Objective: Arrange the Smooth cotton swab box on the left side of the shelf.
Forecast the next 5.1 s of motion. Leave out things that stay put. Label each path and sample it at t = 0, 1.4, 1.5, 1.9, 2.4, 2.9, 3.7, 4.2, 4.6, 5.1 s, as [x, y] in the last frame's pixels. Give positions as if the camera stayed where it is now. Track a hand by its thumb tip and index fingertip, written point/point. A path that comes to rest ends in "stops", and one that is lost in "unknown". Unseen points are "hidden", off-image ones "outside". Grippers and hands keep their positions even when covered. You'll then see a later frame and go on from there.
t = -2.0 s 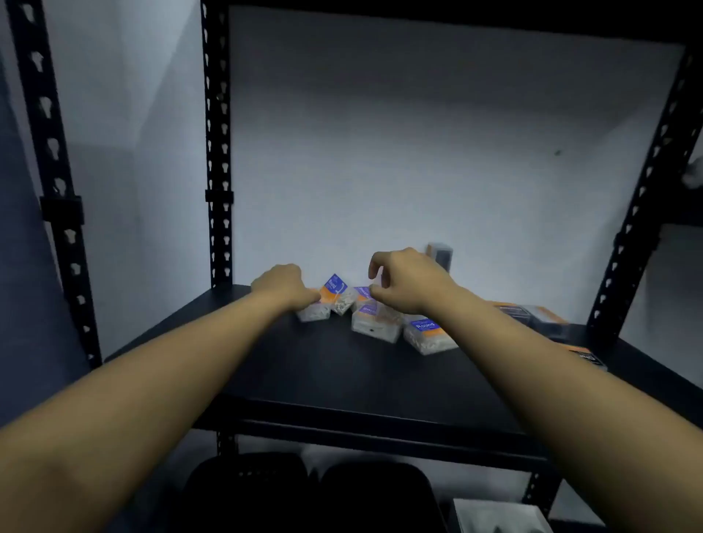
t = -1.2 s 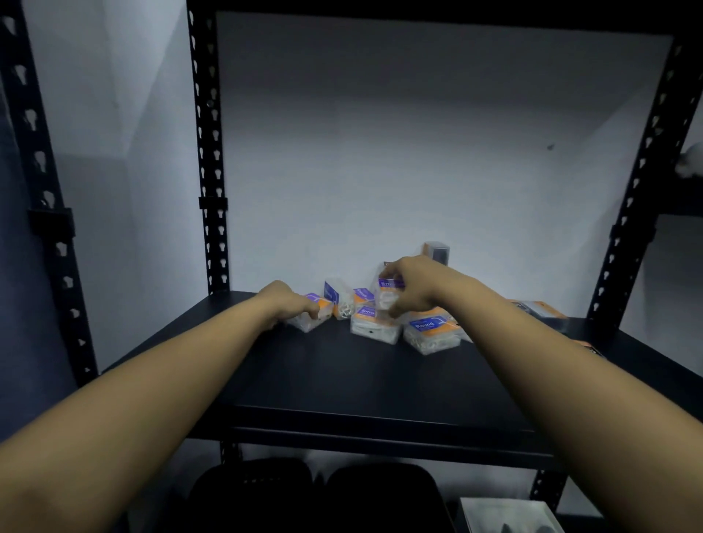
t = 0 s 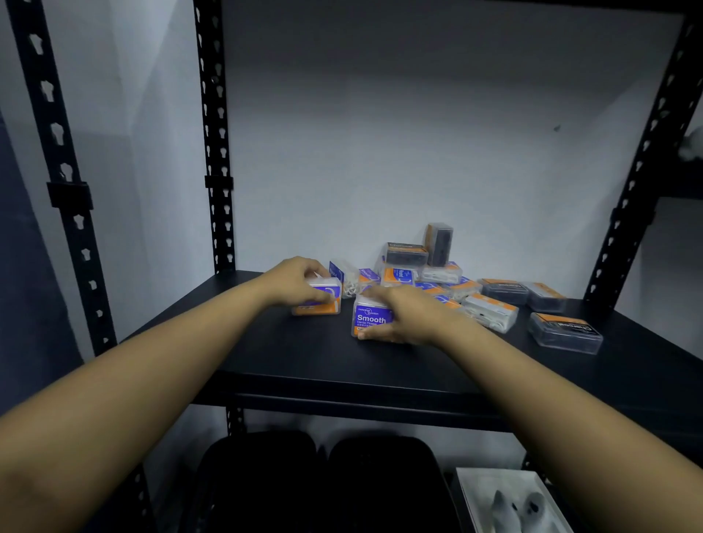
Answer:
Smooth box, purple-orange label: [317, 297] [179, 328] [180, 330] [182, 329] [183, 328] [183, 327] [207, 341] stops
Smooth box, purple-orange label: [376, 316] [249, 328] [249, 329] [249, 328] [248, 328] [247, 328] [258, 338] stops
Round box, blue-orange label: [400, 278] [400, 278] [400, 278] [400, 278] [400, 278] [400, 278] [400, 278] [400, 278] [396, 281] [415, 283]
left hand: [330, 298]/[327, 279] [188, 336]/[201, 313] [189, 335]/[203, 317] [194, 336]/[206, 319] [194, 336]/[205, 318] [200, 344]/[210, 326] [316, 299]/[306, 297] [367, 305]/[358, 299] [371, 290]/[377, 276] [375, 297]/[376, 284]
right hand: [360, 332]/[362, 289] [228, 339]/[230, 304] [228, 341]/[232, 305] [225, 343]/[234, 305] [225, 342]/[233, 307] [226, 345]/[234, 308] [376, 285]/[396, 288] [419, 303]/[434, 306] [392, 285]/[383, 267] [413, 288]/[406, 269]

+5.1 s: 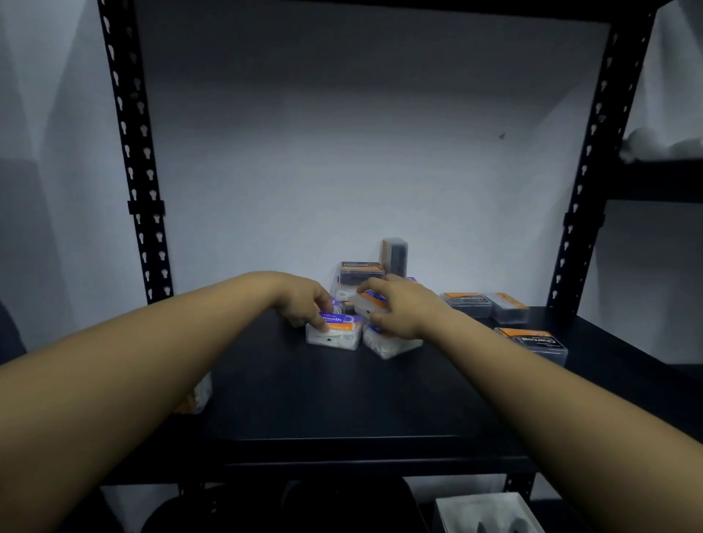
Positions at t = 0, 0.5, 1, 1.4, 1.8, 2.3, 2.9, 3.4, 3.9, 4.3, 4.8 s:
Smooth box, purple-orange label: [334, 331] [331, 327] [292, 336] [257, 334] stops
Smooth box, purple-orange label: [323, 304] [323, 304] [323, 304] [323, 304] [322, 304] [320, 310] [321, 300] [324, 328] [325, 333] [320, 338] [317, 340]
Round box, blue-orange label: [371, 304] [377, 308] [360, 308] [360, 314] stops
left hand: [327, 325]/[330, 309] [323, 342]/[329, 304] [300, 338]/[301, 315] [263, 337]/[264, 318] [259, 335]/[263, 318] [260, 336]/[268, 317] stops
right hand: [367, 312]/[360, 291] [370, 313]/[361, 294] [340, 315]/[341, 305] [327, 306]/[324, 288] [327, 315]/[313, 282] [336, 319]/[317, 296] [335, 318]/[305, 277] [354, 326]/[298, 302] [352, 345]/[294, 325] [346, 351]/[290, 309] [297, 344]/[300, 308]

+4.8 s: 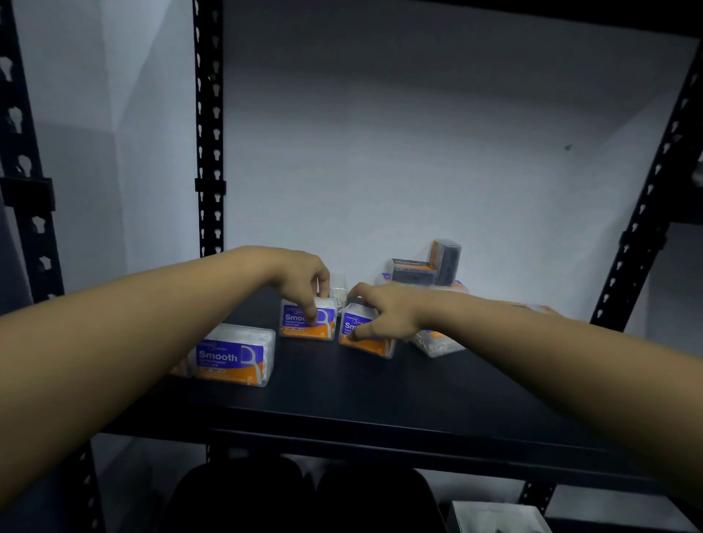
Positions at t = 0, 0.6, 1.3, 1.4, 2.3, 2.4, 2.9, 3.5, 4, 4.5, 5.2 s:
Smooth box, purple-orange label: [309, 319] [275, 316] [228, 315] [225, 314] [199, 314] [199, 313] [194, 314] [192, 313] [193, 311] hidden hidden
Smooth box, purple-orange label: [367, 331] [344, 324] [306, 363] stops
left hand: [315, 320]/[323, 300] [277, 316]/[288, 299] [232, 317]/[249, 304] [228, 317]/[243, 305] [198, 310]/[218, 300] [197, 311]/[217, 301] [193, 312]/[213, 301] [198, 314]/[214, 301] [283, 301]/[272, 291] [355, 321]/[340, 312] [389, 306]/[383, 292]
right hand: [351, 333]/[353, 298] [325, 327]/[328, 303] [287, 383]/[287, 353] [287, 383]/[285, 352] [280, 382]/[281, 350] [278, 382]/[281, 351] [281, 380]/[283, 351] [279, 378]/[288, 350] [362, 305]/[379, 309] [454, 333]/[461, 335] [486, 309]/[493, 305]

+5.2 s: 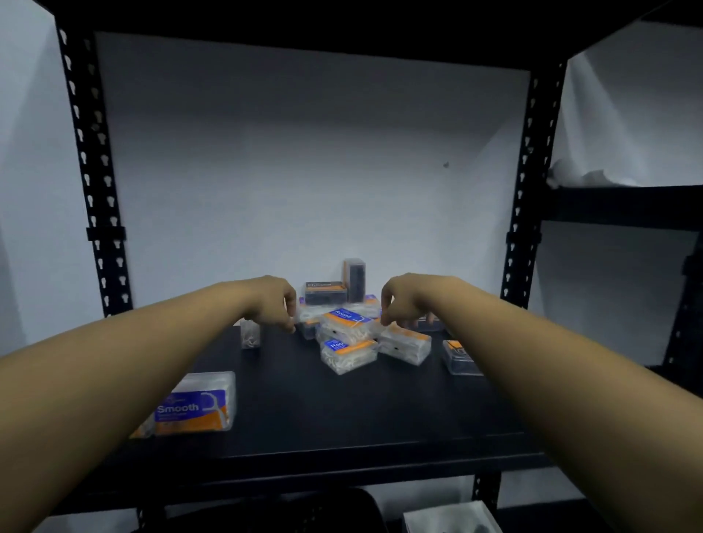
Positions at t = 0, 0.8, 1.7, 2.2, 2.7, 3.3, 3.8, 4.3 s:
Charcoal box, black-orange label: [324, 292] [325, 293] [296, 351] stops
dark box, orange-edged label: [354, 280] [359, 279] [401, 311] [391, 311] stops
left hand: [293, 331]/[289, 318] [327, 301]/[315, 284] [300, 366]/[294, 337] [316, 305]/[307, 292] [320, 302]/[309, 290] [323, 309]/[309, 297] [323, 315]/[315, 289] [322, 317]/[319, 291]
right hand: [383, 321]/[392, 315] [348, 282]/[351, 258] [396, 302]/[408, 286] [358, 280]/[359, 255] [349, 310]/[348, 291] [361, 318]/[351, 300] [368, 319]/[358, 297] [361, 310]/[356, 290]

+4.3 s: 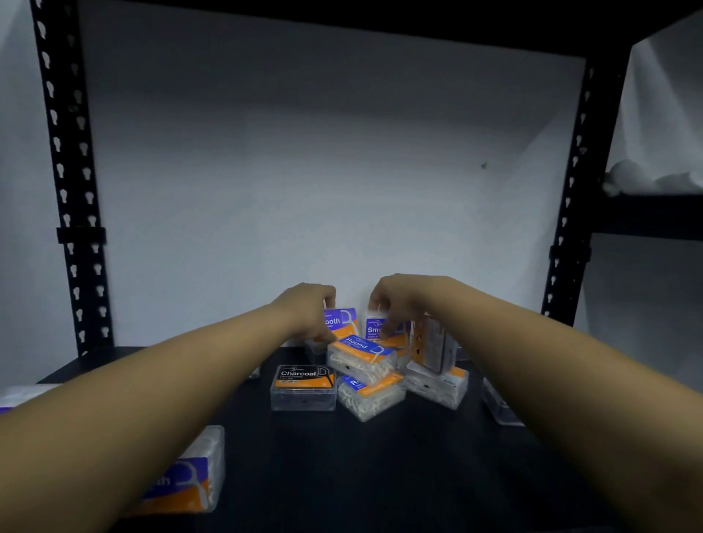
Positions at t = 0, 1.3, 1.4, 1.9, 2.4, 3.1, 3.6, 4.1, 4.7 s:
Smooth box, purple-orange label: hidden [34, 406] [34, 406] [34, 406] [34, 406] [34, 406] [26, 406] [14, 411] outside
Smooth box, purple-orange label: [337, 324] [229, 310] [205, 322] [122, 352] [108, 368] [105, 410] [105, 410] [105, 410] [97, 412]
Smooth box, purple-orange label: [386, 333] [325, 319] [310, 330] [239, 358] [201, 378] [201, 404] [201, 405] [196, 406] [186, 419]
left hand: [335, 342]/[331, 310] [236, 317]/[242, 291] [213, 327]/[224, 300] [134, 355]/[156, 325] [116, 370]/[142, 340] [121, 375]/[144, 361] [37, 415]/[79, 394] [109, 384]/[122, 386] [83, 392]/[69, 426]
right hand: [382, 335]/[374, 309] [319, 327]/[313, 300] [303, 339]/[296, 310] [229, 360]/[225, 325] [187, 379]/[186, 355] [178, 407]/[187, 393] [175, 404]/[184, 394] [142, 366]/[168, 381] [118, 396]/[147, 394]

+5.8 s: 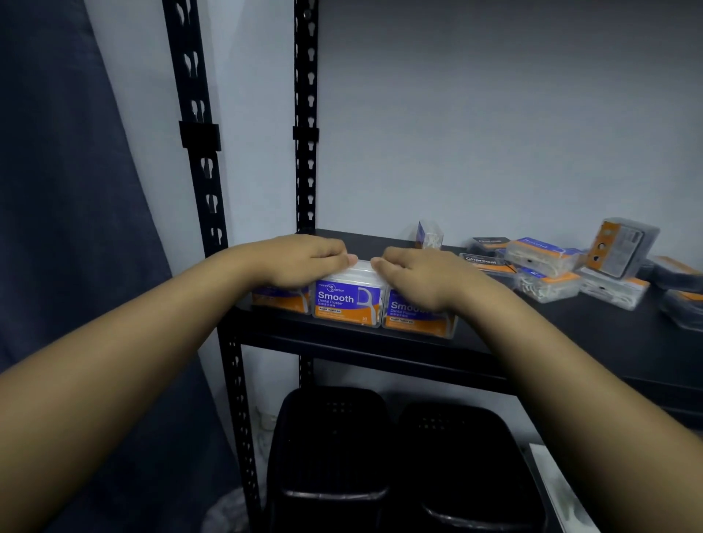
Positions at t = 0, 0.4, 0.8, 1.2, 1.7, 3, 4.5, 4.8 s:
left hand: [355, 257]/[343, 272] [355, 259]/[344, 276] [354, 260]/[343, 276] [356, 262]/[342, 276] [327, 293]/[336, 269] [316, 298]/[329, 266] [345, 266]/[341, 254] [379, 243]/[366, 243]
right hand: [373, 256]/[383, 276] [372, 257]/[386, 281] [372, 256]/[384, 281] [372, 255]/[384, 281] [371, 256]/[381, 277] [372, 255]/[385, 281] [371, 247]/[385, 257] [424, 239]/[438, 244]

